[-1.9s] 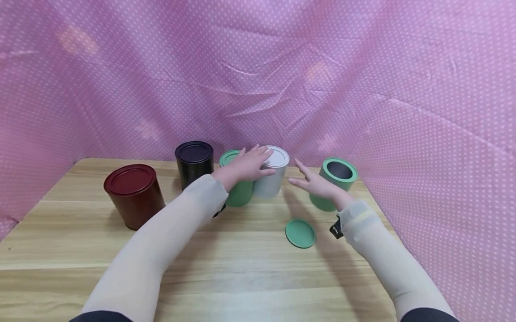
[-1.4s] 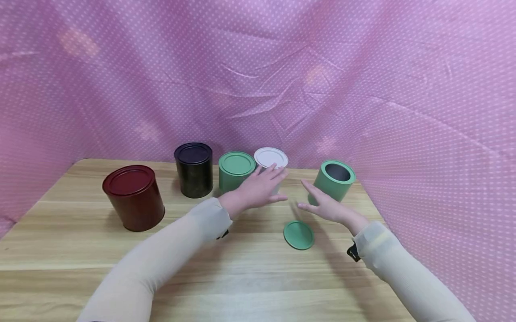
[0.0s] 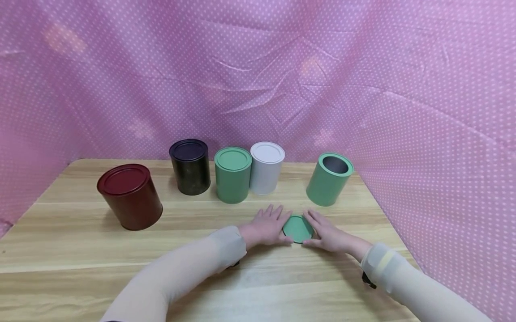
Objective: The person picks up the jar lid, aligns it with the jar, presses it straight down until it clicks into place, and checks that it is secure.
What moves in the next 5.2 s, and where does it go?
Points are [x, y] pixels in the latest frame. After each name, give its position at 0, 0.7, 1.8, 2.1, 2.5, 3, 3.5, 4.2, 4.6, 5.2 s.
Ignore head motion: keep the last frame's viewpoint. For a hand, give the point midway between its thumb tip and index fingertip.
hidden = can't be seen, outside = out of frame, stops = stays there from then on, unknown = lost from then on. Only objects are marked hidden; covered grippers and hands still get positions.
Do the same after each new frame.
green round lid: [298, 229] [297, 228] [297, 229] [297, 227] [298, 224] [301, 215] [313, 203] [331, 188] [336, 177] [342, 162]
left hand: [290, 225] [286, 227] [286, 228] [285, 227] [286, 227] [290, 213] [302, 201] [318, 185] [323, 174] [329, 159]
right hand: [300, 226] [299, 227] [299, 228] [299, 228] [300, 223] [303, 215] [315, 206] [333, 191] [339, 179] [346, 162]

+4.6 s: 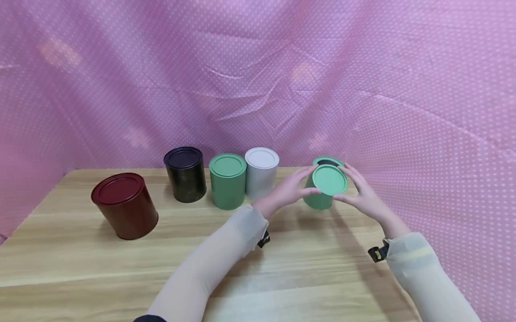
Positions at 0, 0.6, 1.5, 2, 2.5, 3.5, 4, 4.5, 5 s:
green round lid: [330, 180] [335, 164] [334, 163] [332, 166] [330, 168] [328, 165] [324, 163] [325, 166] [332, 170]
left hand: [316, 177] [322, 162] [321, 161] [319, 164] [318, 165] [316, 162] [312, 160] [313, 162] [319, 167]
right hand: [333, 181] [339, 165] [336, 163] [333, 167] [333, 166] [331, 164] [328, 162] [328, 166] [334, 170]

